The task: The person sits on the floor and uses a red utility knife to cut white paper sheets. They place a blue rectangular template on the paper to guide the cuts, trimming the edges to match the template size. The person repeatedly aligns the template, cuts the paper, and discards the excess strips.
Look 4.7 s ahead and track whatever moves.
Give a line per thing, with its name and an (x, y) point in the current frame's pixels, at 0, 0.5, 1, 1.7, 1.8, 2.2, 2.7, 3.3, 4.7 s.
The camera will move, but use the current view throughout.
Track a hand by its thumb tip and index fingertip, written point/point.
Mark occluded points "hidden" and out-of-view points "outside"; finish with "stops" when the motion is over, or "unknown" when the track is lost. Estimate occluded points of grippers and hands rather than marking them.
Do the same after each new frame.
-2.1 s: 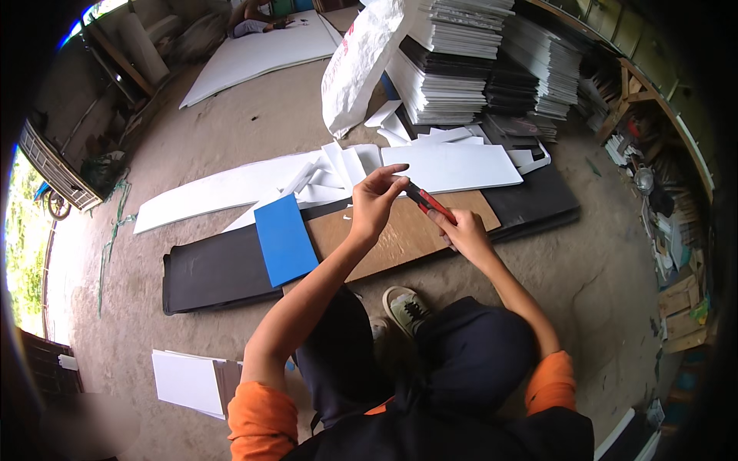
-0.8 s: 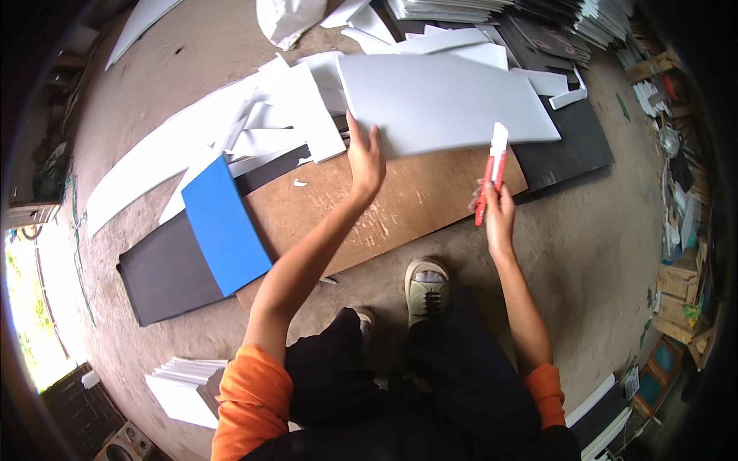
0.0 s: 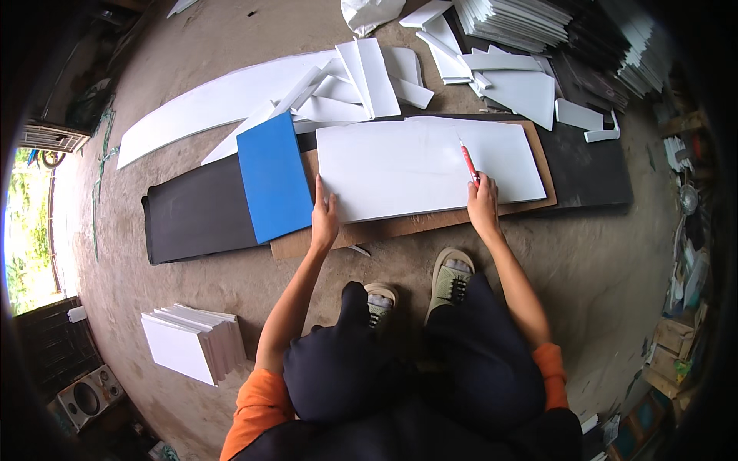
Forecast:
red utility knife: (469, 163) (465, 178) (467, 168) (467, 168) (464, 172) (501, 155) (504, 161) stops
blue rectangular template: (276, 179) (267, 181) (249, 162) (366, 164) (373, 173) (403, 188) (401, 188) (396, 190) (396, 192)
left hand: (334, 196)/(317, 175) (265, 223)/(229, 236) (201, 192)/(196, 182) (277, 155)/(272, 152) (292, 163)/(288, 161) (332, 179)/(318, 165) (343, 207)/(332, 189) (337, 215)/(329, 193) (370, 241)/(331, 195)
right hand: (471, 183)/(478, 174) (411, 193)/(417, 168) (447, 183)/(454, 162) (473, 188)/(490, 168) (471, 187)/(485, 166) (489, 165)/(501, 149) (461, 173)/(472, 151) (456, 175)/(467, 152) (460, 179)/(465, 154)

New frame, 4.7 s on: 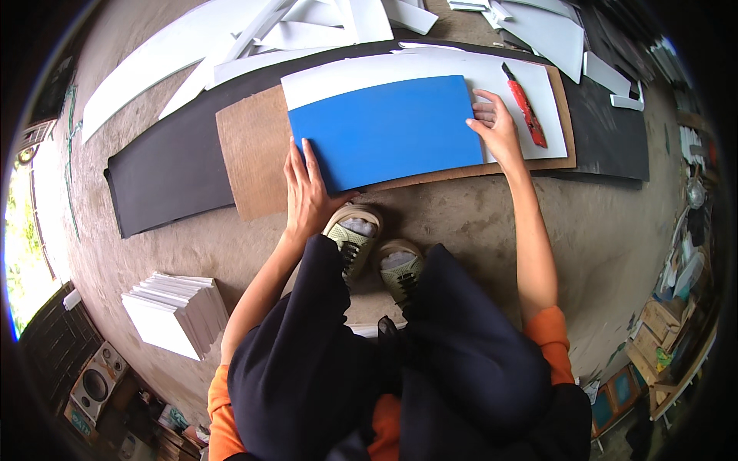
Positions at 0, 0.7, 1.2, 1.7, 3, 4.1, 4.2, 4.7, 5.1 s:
red utility knife: (526, 107) (526, 107) (526, 107) (526, 107) (479, 108) (466, 91) (464, 90) (468, 85) (471, 114)
blue rectangular template: (386, 134) (382, 133) (391, 131) (391, 123) (386, 120) (386, 109) stops
left hand: (354, 193)/(303, 140) (460, 170)/(457, 113) (332, 143)/(284, 127) (324, 129)/(323, 100) (450, 117)/(453, 85) (446, 154)/(453, 95) (446, 155)/(452, 95) unknown
right hand: (468, 122)/(476, 92) (462, 122)/(471, 95) (475, 122)/(483, 95) (474, 122)/(482, 99) (471, 121)/(481, 112) (459, 89)/(464, 91) (458, 88)/(464, 90) (458, 81)/(466, 86) (462, 94)/(466, 99)

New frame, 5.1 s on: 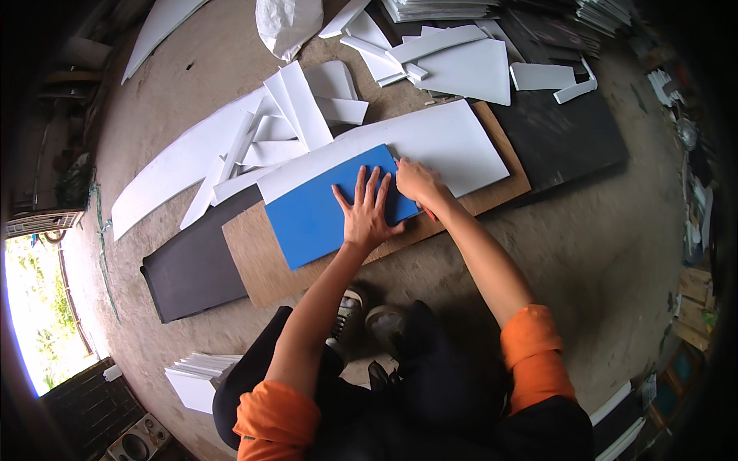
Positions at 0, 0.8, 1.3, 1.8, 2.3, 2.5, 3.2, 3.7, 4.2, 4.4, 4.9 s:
red utility knife: (411, 184) (430, 235) (451, 254) (423, 202) (413, 161) (408, 116) (430, 197) (433, 196) (434, 197) (433, 198) (425, 170)
blue rectangular template: (339, 206) (338, 206) (337, 205) (337, 202) (330, 180) (334, 178) (341, 201) stops
right hand: (400, 169)/(408, 170) (423, 230)/(431, 228) (440, 235)/(448, 232) (423, 184)/(422, 188) (412, 144)/(415, 148) (400, 109)/(405, 114) (427, 187)/(422, 190) (429, 189)/(420, 193) (429, 189)/(420, 189) (432, 188)/(422, 188) (417, 175)/(422, 180)

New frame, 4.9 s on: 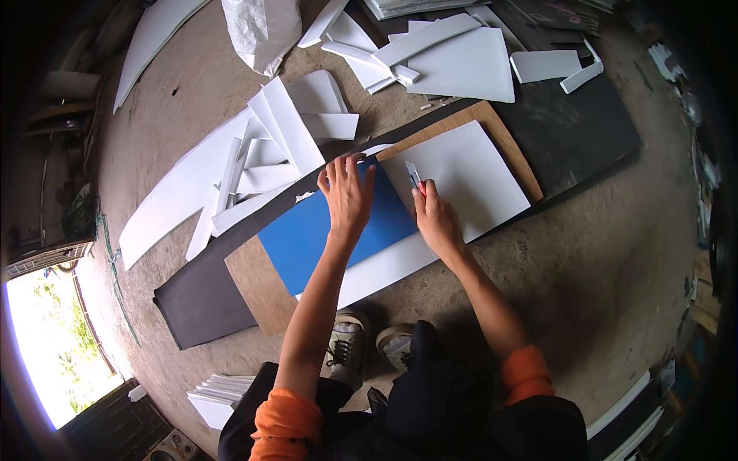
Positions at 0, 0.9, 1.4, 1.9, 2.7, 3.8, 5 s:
red utility knife: (422, 191) (426, 210) (426, 211) (399, 184) (415, 221) (417, 216) (425, 235)
blue rectangular template: (336, 226) (334, 227) (333, 227) (331, 229) (333, 229) (329, 227) (240, 239)
right hand: (415, 194)/(422, 197) (420, 206)/(423, 209) (420, 207)/(423, 210) (399, 188)/(408, 183) (417, 223)/(424, 224) (405, 205)/(413, 206) (425, 238)/(434, 234)

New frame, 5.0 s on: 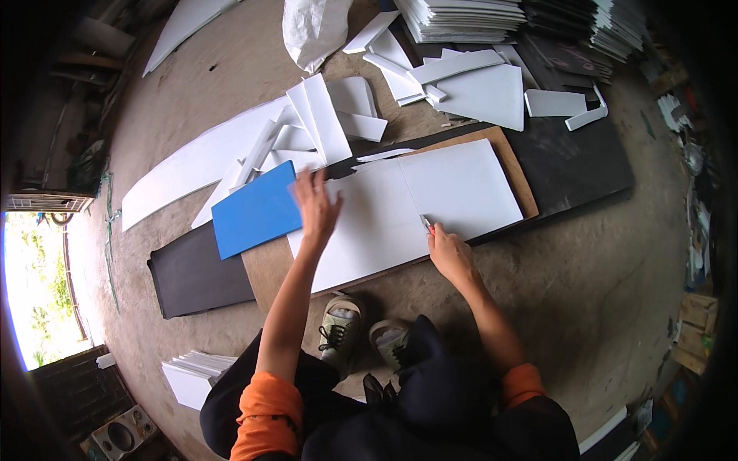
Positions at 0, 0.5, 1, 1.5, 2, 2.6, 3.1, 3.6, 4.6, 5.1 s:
red utility knife: (434, 234) (474, 234) (524, 225) (485, 199) (476, 120) (476, 138) (450, 204) (443, 208) (423, 177) (417, 182)
white foam sheet: (406, 211) (411, 208) (404, 160) (348, 205) (387, 215) (385, 203) (391, 210) (390, 216) (384, 197) (373, 195)
left hand: (345, 194)/(331, 168) (396, 172)/(377, 166) (378, 101)/(358, 92) (354, 150)/(342, 136) (399, 180)/(395, 162) (399, 175)/(400, 160) (405, 175)/(399, 156) (407, 173)/(403, 157) (399, 172)/(395, 145) (402, 158)/(400, 140)
right hand: (433, 236)/(441, 235) (468, 236)/(473, 232) (519, 242)/(526, 193) (493, 209)/(486, 209) (474, 128)/(467, 130) (471, 148)/(465, 150) (447, 228)/(459, 217) (446, 233)/(456, 224) (430, 201)/(440, 191) (418, 199)/(434, 186)

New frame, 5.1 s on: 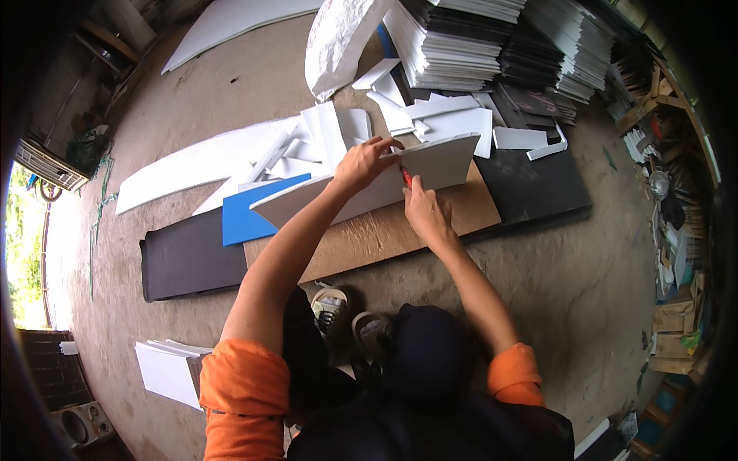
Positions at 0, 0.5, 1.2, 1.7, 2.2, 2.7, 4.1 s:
red utility knife: (407, 179) (413, 182) (409, 186) (410, 192) (404, 193) (408, 203) (421, 218)
white foam sheet: (375, 182) (375, 185) (382, 190) (378, 183) (376, 186) (378, 186) (327, 180)
left hand: (398, 158)/(397, 147) (401, 159)/(402, 151) (407, 168)/(408, 161) (403, 159)/(395, 153) (398, 169)/(390, 159) (397, 168)/(394, 162) (340, 170)/(325, 142)
right hand: (407, 190)/(419, 183) (416, 194)/(426, 199) (415, 200)/(419, 200) (413, 200)/(422, 207) (404, 193)/(412, 203) (412, 214)/(418, 213) (422, 227)/(428, 230)

